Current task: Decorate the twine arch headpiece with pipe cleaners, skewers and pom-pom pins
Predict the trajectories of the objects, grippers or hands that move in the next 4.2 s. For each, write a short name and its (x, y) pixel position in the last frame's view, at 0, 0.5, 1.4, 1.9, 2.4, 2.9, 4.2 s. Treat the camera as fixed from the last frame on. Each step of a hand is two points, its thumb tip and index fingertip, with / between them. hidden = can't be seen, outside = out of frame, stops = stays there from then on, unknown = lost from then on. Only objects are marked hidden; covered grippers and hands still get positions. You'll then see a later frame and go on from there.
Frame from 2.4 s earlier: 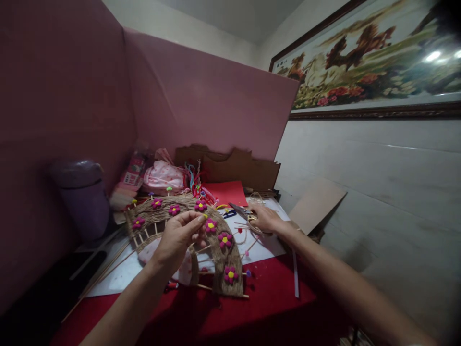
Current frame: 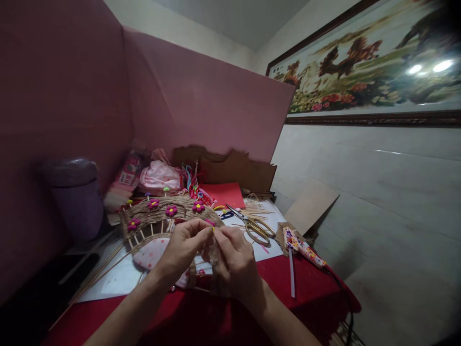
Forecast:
yellow pipe cleaner: (220, 207) (220, 207) (220, 207) (220, 207) (220, 207) (210, 210) (232, 205)
short wooden skewer piece: (212, 227) (216, 230) (205, 216) (189, 210) (185, 209) (189, 204) (188, 210)
left hand: (217, 226)/(214, 237) (218, 228)/(217, 240) (210, 220)/(207, 233) (195, 209)/(196, 219) (192, 208)/(192, 218) (200, 209)/(193, 218) (195, 213)/(194, 220)
right hand: (220, 245)/(210, 231) (222, 233)/(218, 234) (240, 261)/(233, 259) unknown

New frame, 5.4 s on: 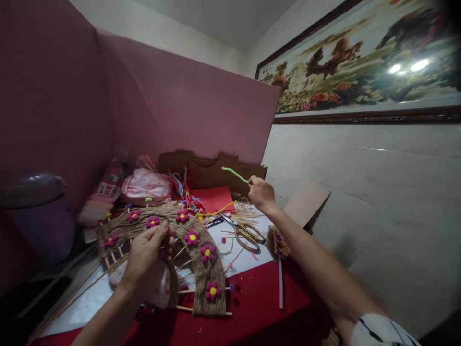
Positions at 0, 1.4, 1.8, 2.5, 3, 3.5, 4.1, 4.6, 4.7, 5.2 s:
green pipe cleaner: (236, 174) (257, 280) (232, 296) (238, 248) (256, 279) (242, 246) (248, 245) (251, 288) (258, 284) (257, 275)
short wooden skewer piece: (167, 223) (201, 250) hidden hidden hidden hidden hidden hidden hidden hidden
left hand: (172, 223)/(174, 232) (201, 251)/(203, 257) (198, 252)/(201, 261) (205, 257)/(207, 260) (203, 256)/(203, 263) (202, 260)/(209, 265) (201, 260)/(203, 263) (197, 255)/(202, 262) (199, 254)/(203, 260) (207, 255)/(206, 262)
right hand: (248, 186)/(244, 187) (207, 251)/(203, 255) (207, 257)/(202, 258) (209, 252)/(215, 247) (210, 257)/(213, 256) (211, 252)/(217, 248) (209, 252)/(215, 250) (209, 256)/(211, 257) stops

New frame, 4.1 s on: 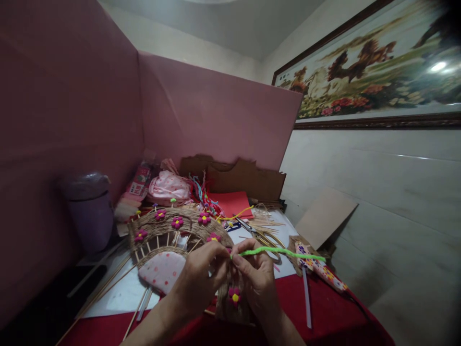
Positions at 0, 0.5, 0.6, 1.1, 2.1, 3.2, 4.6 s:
green pipe cleaner: (281, 251) (286, 296) (294, 293) (294, 282) (289, 295) (282, 310) (289, 290)
left hand: (226, 262)/(229, 265) (222, 257)/(227, 264) (224, 255)/(228, 263) (234, 257)/(232, 265) (230, 255)/(233, 261) (229, 253)/(224, 258) (225, 255)/(230, 255)
right hand: (235, 255)/(240, 253) (235, 259)/(237, 260) (235, 257)/(238, 259) (237, 258)/(239, 262) (238, 257)/(238, 262) (232, 264)/(233, 268) (236, 257)/(238, 261)

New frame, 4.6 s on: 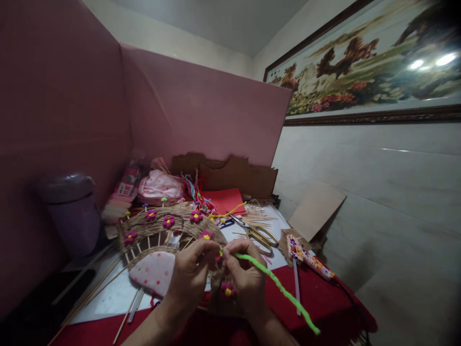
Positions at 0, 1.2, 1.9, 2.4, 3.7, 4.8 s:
green pipe cleaner: (277, 282) (262, 251) (260, 256) (262, 258) (248, 230) (257, 246)
left hand: (216, 252)/(220, 251) (219, 250)/(223, 254) (220, 247)/(218, 256) (220, 244)/(219, 251) (224, 256)/(219, 265) (222, 255)/(218, 261)

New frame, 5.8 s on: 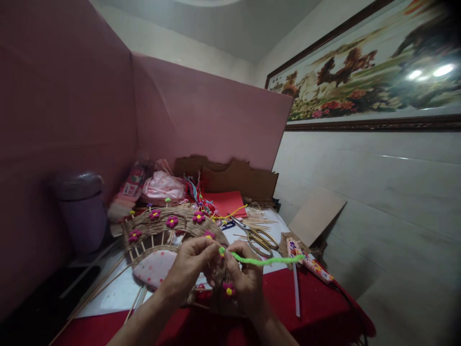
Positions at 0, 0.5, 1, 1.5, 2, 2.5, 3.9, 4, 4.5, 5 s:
green pipe cleaner: (262, 262) (257, 246) (255, 247) (257, 251) (262, 257) (264, 263) (274, 217) (274, 215) (267, 216) (265, 216)
left hand: (222, 245)/(222, 257) (226, 256)/(223, 259) (224, 255)/(223, 257) (220, 253)/(223, 256) (220, 257)/(226, 260) (218, 256)/(225, 260) (199, 241)/(205, 237) (183, 228)/(189, 224) (186, 228)/(192, 227) (188, 230)/(194, 232)

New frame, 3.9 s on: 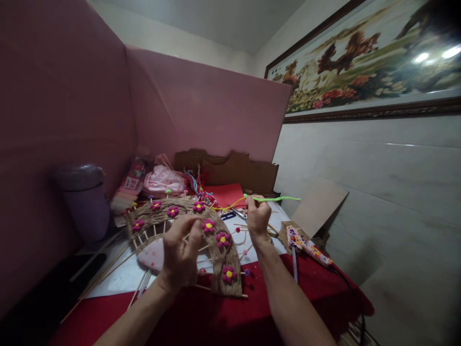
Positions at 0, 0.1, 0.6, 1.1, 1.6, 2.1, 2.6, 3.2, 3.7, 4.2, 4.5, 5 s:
green pipe cleaner: (271, 203) (272, 201) (265, 202) (263, 203) stops
left hand: (197, 225)/(203, 222) (182, 214)/(187, 210) (185, 215)/(191, 214) (187, 217)/(193, 219) (187, 216)/(192, 220) (187, 216)/(192, 220) (173, 208)/(178, 214) (176, 210)/(180, 216) (176, 209)/(180, 215) (169, 208)/(176, 217) (175, 209)/(180, 218) (176, 209)/(181, 218)

